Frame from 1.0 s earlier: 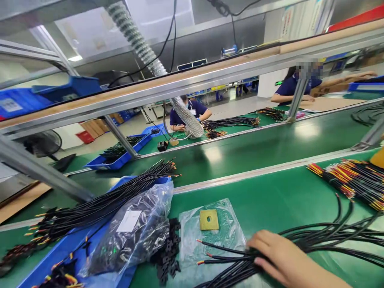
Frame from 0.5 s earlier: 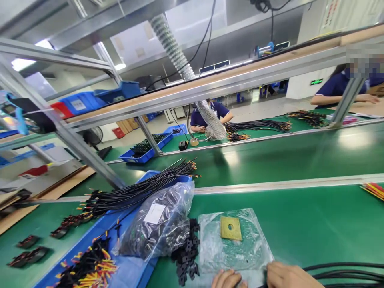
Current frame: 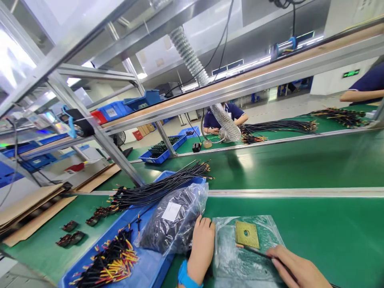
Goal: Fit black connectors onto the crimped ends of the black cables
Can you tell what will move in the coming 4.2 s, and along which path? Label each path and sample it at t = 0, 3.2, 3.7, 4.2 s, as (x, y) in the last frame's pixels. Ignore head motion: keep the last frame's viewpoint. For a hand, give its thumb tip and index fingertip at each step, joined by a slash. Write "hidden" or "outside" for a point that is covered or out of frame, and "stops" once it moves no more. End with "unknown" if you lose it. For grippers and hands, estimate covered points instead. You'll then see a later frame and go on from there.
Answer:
black cable with crimped ends: hidden (269, 264) (269, 263) (269, 273)
small black connector: hidden hidden (258, 253) (263, 267)

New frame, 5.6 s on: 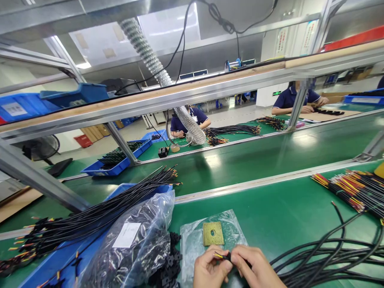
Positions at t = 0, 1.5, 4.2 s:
black cable with crimped ends: (243, 261) (266, 247) (266, 247)
small black connector: (228, 257) (219, 217) (219, 217)
left hand: (230, 260)/(229, 252) (174, 256)/(182, 255) (226, 259)/(223, 246)

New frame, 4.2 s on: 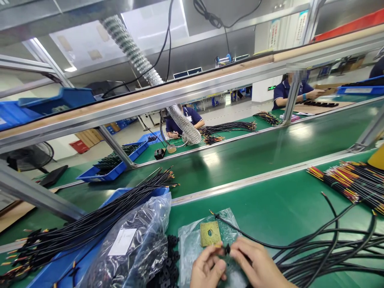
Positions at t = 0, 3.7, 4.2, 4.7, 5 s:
black cable with crimped ends: (240, 254) (273, 232) stops
pair of black cables: hidden hidden (229, 240) (229, 239) (232, 248)
small black connector: (227, 250) (226, 210) stops
small black connector: hidden (178, 266) (175, 265) (189, 253) (197, 242)
left hand: (222, 260)/(220, 247) (174, 266)/(179, 263) (179, 259)/(178, 267) (192, 253)/(187, 257) (198, 244)/(196, 235)

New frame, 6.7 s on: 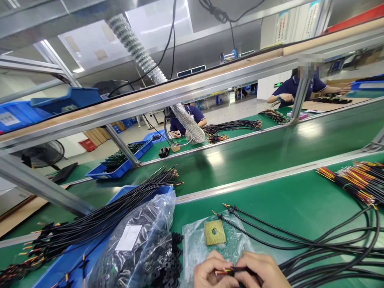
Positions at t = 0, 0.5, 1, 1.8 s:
pair of black cables: (245, 270) (246, 266) (245, 259) (245, 259)
small black connector: (231, 270) (229, 264) (230, 256) (230, 256)
right hand: (234, 269)/(237, 280) (227, 263)/(243, 280) (231, 252)/(242, 271) (232, 256)/(237, 270)

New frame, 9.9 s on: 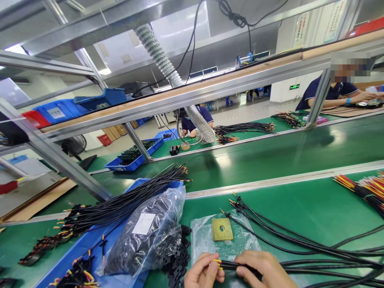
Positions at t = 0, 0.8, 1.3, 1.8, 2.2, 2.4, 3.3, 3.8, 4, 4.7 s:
small bunch of black cables: (243, 267) (242, 276) (242, 237) (239, 228) (239, 227) (247, 238) (256, 250) (256, 253) (257, 253) (257, 259)
small black connector: hidden hidden hidden hidden hidden (185, 231) (221, 239) (226, 245) (229, 248) (235, 256)
right hand: (235, 267)/(232, 271) (233, 273)/outside (237, 235)/(239, 250) (241, 235)/(234, 229) (241, 228)/(238, 230) (240, 235)/(239, 240) (243, 249)/(254, 257) (243, 250)/(255, 260) (243, 249)/(253, 261) (242, 254)/(252, 266)

